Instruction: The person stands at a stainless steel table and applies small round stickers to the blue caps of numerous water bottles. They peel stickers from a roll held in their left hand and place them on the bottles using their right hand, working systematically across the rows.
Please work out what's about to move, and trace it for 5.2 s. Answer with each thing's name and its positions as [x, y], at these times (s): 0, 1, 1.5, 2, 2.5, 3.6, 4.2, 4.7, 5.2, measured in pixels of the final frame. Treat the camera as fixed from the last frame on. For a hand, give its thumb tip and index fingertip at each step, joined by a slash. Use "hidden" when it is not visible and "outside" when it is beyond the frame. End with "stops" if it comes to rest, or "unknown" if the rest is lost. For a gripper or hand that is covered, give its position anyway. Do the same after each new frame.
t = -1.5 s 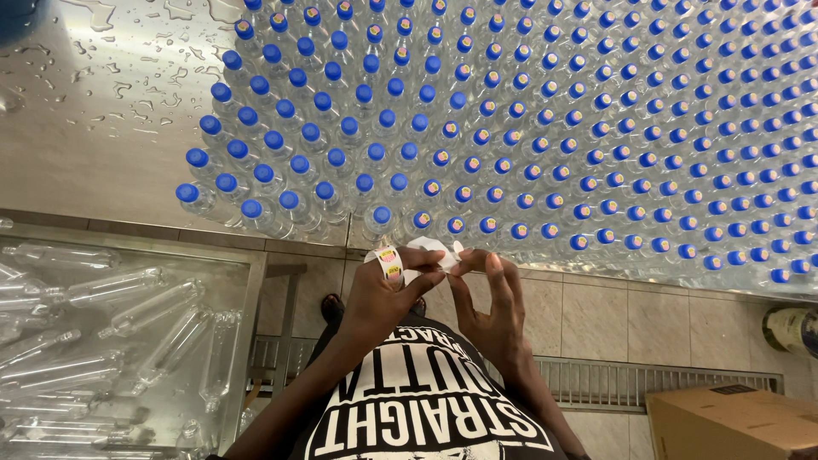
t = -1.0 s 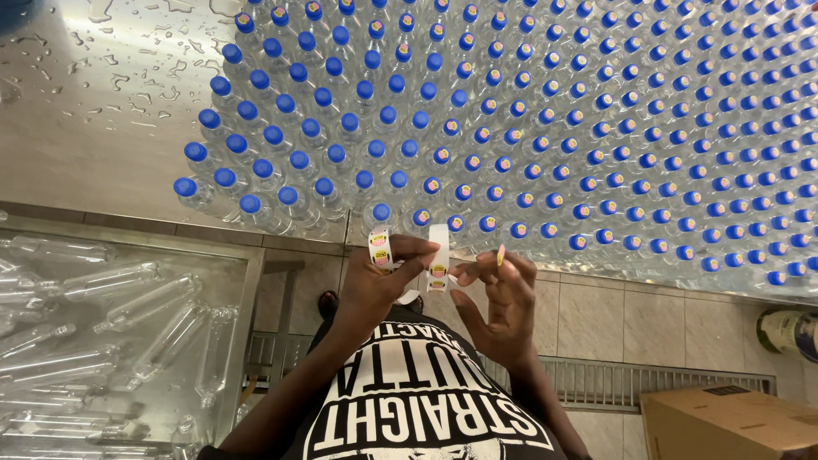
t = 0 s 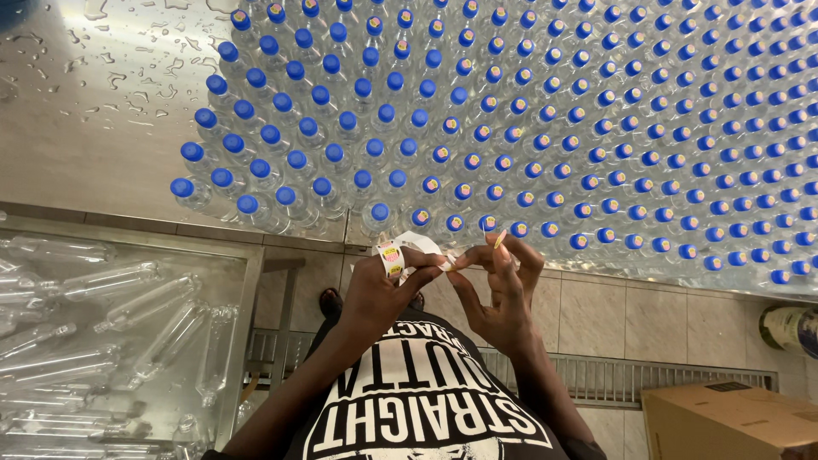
white strip of round stickers: [392, 261] [398, 256] [398, 261] [394, 262] [367, 270] [294, 286] stops
small round yellow-pink sticker: hidden hidden hidden [438, 265] [426, 253] [373, 213] stops
small round yellow-pink sticker: [500, 239] [480, 239] [473, 245] [475, 231] [455, 198] [387, 166] [384, 161] [409, 152] [430, 135]
left hand: [440, 269]/[441, 256] [439, 261]/[441, 251] [440, 267]/[440, 257] [432, 268]/[435, 258] [411, 279]/[407, 270] [333, 283]/[335, 272] stops
right hand: [456, 272]/[501, 242] [450, 265]/[477, 232] [453, 266]/[468, 239] [445, 266]/[470, 226] [433, 257]/[468, 205] [379, 208]/[386, 168] [371, 207]/[383, 166] [389, 191]/[406, 154] [411, 182]/[433, 134]

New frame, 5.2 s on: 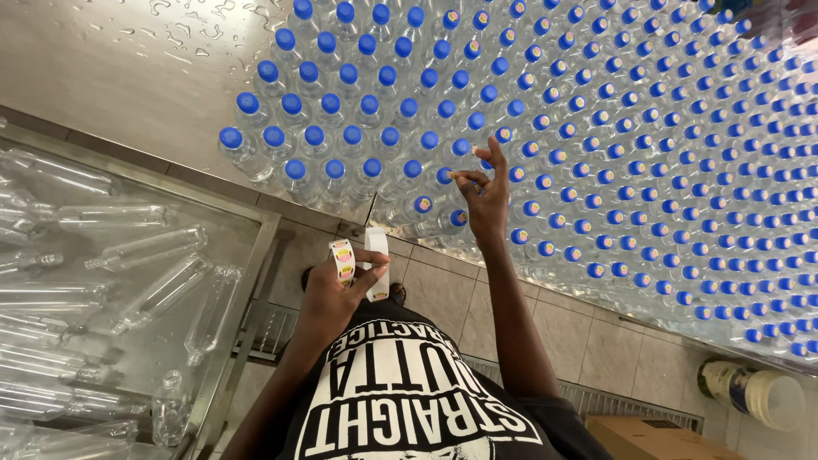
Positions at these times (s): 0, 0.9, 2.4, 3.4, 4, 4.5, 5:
small round yellow-pink sticker: [491, 139] [466, 143] stops
small round yellow-pink sticker: [478, 151] hidden [468, 146] [469, 138] [478, 118] stops
right hand: [461, 180]/[496, 139] [456, 179]/[464, 146] [477, 154]/[492, 127] [470, 137]/[485, 112] [493, 124]/[483, 118] [493, 121]/[493, 116] [483, 113]/[480, 116]

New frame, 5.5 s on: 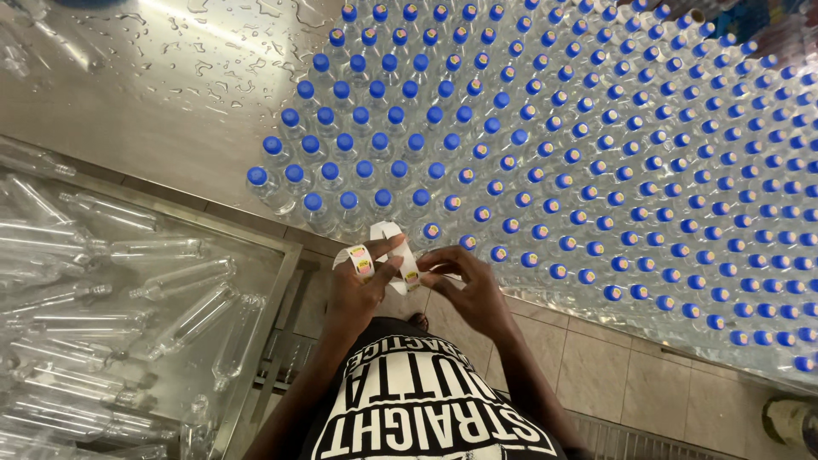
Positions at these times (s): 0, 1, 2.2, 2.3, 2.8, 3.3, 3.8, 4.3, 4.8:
white strip of round stickers: [362, 262] [418, 267] [431, 269] [427, 265] [431, 264] [444, 273] [438, 274] [435, 276] [448, 281]
left hand: [400, 260]/[402, 236] [461, 279]/[461, 264] [478, 286]/[473, 268] [478, 284]/[469, 260] [476, 272]/[475, 256] [485, 295]/[485, 266] [479, 284]/[488, 267] [471, 289]/[479, 275] [485, 289]/[488, 275]
right hand: [420, 280]/[424, 259] [473, 279]/[476, 265] [492, 282]/[493, 284] [496, 286]/[498, 286] [482, 304]/[491, 292] [495, 289]/[509, 270] [486, 286]/[501, 269] [487, 289]/[492, 276] [498, 296]/[492, 286]

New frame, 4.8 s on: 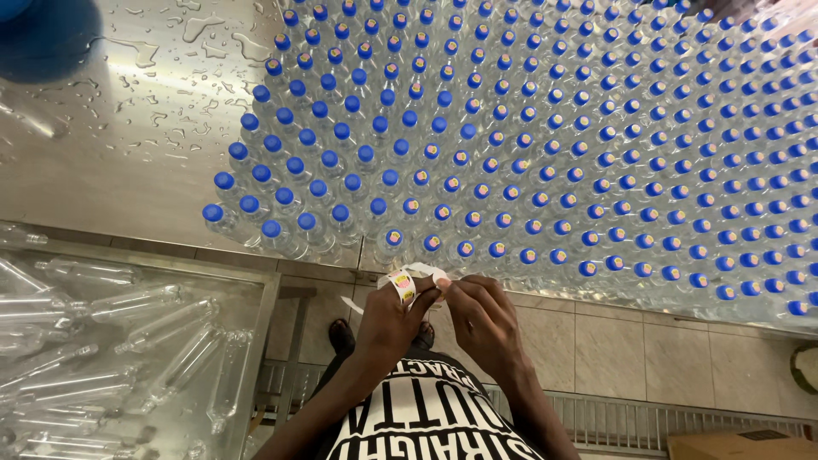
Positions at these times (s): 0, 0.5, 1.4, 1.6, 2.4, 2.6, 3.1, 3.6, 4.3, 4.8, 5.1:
white strip of round stickers: [404, 285] [410, 279] [491, 279] [485, 276] [370, 241] [347, 240] [338, 236] [389, 209] [424, 219] [425, 221] [420, 224]
left hand: [441, 287]/[444, 273] [456, 286]/[453, 261] [525, 278]/[527, 258] [519, 273]/[523, 257] [407, 245]/[414, 237] [384, 247]/[393, 241] [379, 266]/[383, 231] [428, 228]/[424, 192] [450, 230]/[457, 216] [454, 224]/[460, 216] [453, 231]/[450, 223]
right hand: [450, 292]/[440, 283] [479, 301]/[499, 264] [541, 282]/[573, 249] [528, 278]/[554, 251] [409, 253]/[419, 225] [386, 254]/[385, 237] [408, 239]/[453, 189] [454, 236]/[482, 207] [471, 219]/[490, 189] [469, 224]/[475, 197] [472, 216]/[495, 168]

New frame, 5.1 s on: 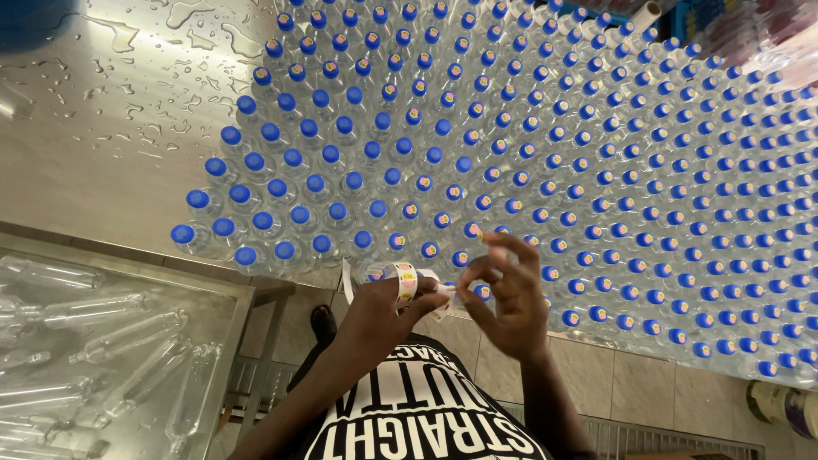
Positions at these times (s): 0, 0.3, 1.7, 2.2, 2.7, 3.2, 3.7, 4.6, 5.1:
white strip of round stickers: [405, 282] [370, 287] [334, 302] [336, 301] [323, 305] [322, 302] stops
left hand: [440, 296]/[438, 283] [409, 310]/[412, 293] [374, 316]/[378, 302] [375, 316]/[379, 303] [362, 314]/[368, 303] [359, 310]/[365, 296] stops
right hand: [461, 280]/[490, 242] [460, 163]/[489, 120] [468, 160]/[472, 120] [470, 150]/[491, 113] [457, 121]/[475, 90] [451, 122]/[466, 84] [452, 136]/[438, 95] [449, 116]/[463, 80] [447, 118]/[467, 79]

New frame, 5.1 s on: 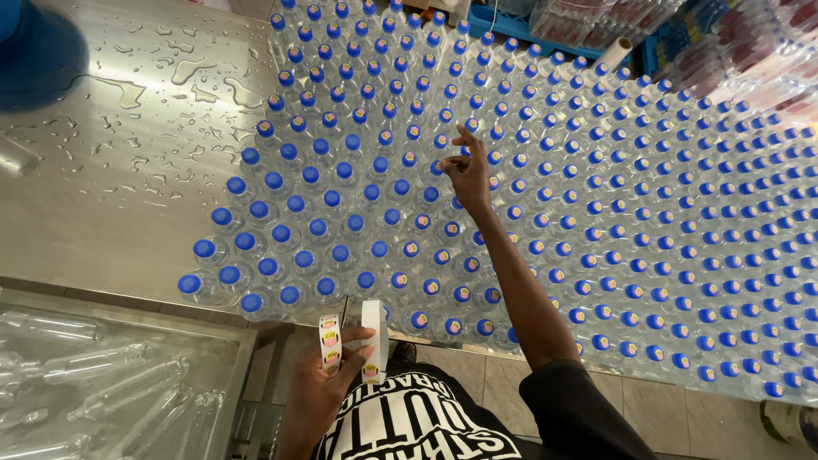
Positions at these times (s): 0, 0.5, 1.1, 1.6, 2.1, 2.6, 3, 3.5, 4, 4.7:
white strip of round stickers: [330, 342] [331, 342] [332, 344] [324, 350] [332, 346] [331, 347] [331, 350] [322, 354] [322, 352] [315, 353]
left hand: [367, 349]/[372, 337] [367, 348]/[373, 335] [370, 352]/[374, 338] [363, 357]/[366, 342] [369, 354]/[373, 342] [368, 355]/[372, 341] [368, 358]/[372, 344] [358, 361]/[365, 352] [357, 360]/[364, 347] [352, 360]/[358, 348]
right hand: [443, 161]/[460, 126] [441, 165]/[441, 138] [440, 158]/[452, 128] [439, 177]/[441, 158] [443, 186]/[447, 166] [443, 187]/[441, 166] [436, 182]/[437, 165] [416, 180]/[407, 185] [415, 181]/[405, 184] [409, 188]/[408, 181]

